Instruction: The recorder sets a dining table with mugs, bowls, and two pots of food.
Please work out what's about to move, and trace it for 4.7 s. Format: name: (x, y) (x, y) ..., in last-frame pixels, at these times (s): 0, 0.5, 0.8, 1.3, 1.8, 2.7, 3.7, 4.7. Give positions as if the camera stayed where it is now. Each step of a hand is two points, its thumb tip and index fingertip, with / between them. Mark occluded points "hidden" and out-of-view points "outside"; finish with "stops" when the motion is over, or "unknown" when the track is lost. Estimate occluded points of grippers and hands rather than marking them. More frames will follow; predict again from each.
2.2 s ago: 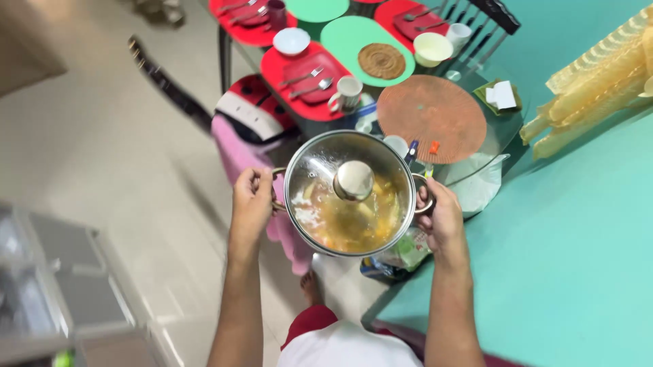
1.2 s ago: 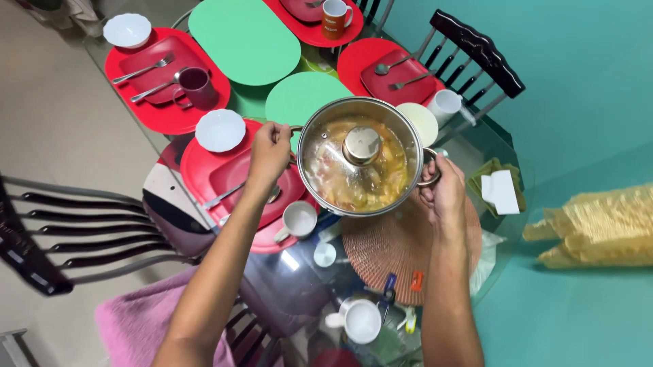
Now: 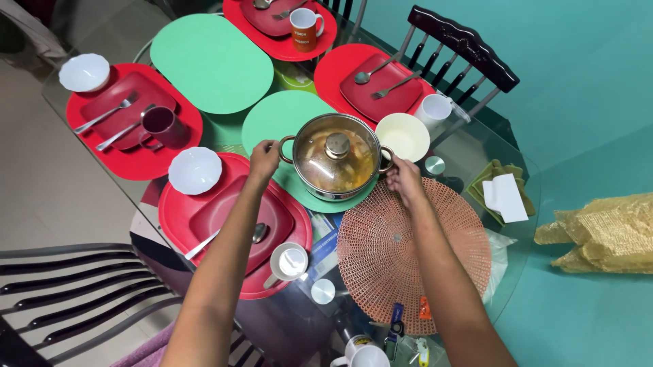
left hand: (277, 141)/(278, 144) (246, 246)/(273, 219) outside unknown
right hand: (395, 154)/(391, 165) (447, 272)/(426, 245) outside unknown

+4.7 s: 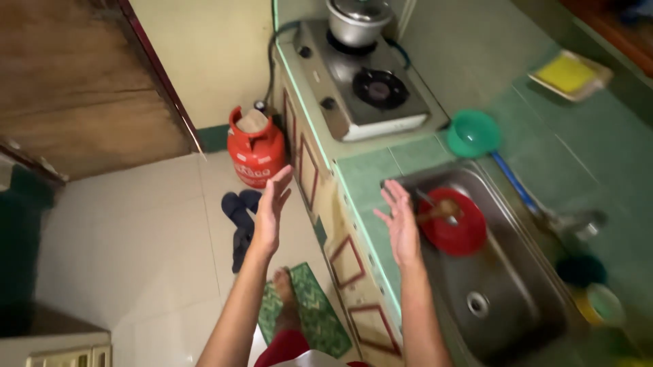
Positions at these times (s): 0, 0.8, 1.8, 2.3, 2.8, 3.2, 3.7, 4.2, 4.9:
aluminum pot with green-knobbed metal lid: (358, 17) (358, 17) (359, 13) (315, 21) (171, 64) (63, 213) outside outside hidden
left hand: (268, 182)/(289, 169) (303, 5)/(309, 11) outside/(327, 2) (278, 5)/(280, 24) (118, 77)/(124, 91) (17, 286)/(33, 291) outside outside unknown
right hand: (406, 197)/(391, 181) (396, 7)/(396, 8) (392, 6)/(393, 22) (345, 9)/(352, 29) (198, 35)/(204, 44) (41, 154)/(59, 162) outside outside unknown

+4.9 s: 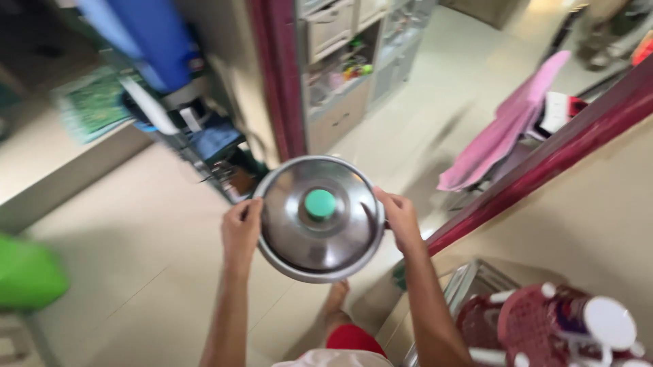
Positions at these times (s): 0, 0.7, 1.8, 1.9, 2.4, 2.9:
aluminum pot with green-knobbed metal lid: (318, 217) (413, 55) outside outside outside outside
left hand: (259, 197)/(261, 205) (374, 36)/(372, 45) outside outside outside outside
right hand: (382, 189)/(375, 201) (459, 46)/(453, 62) outside outside outside outside

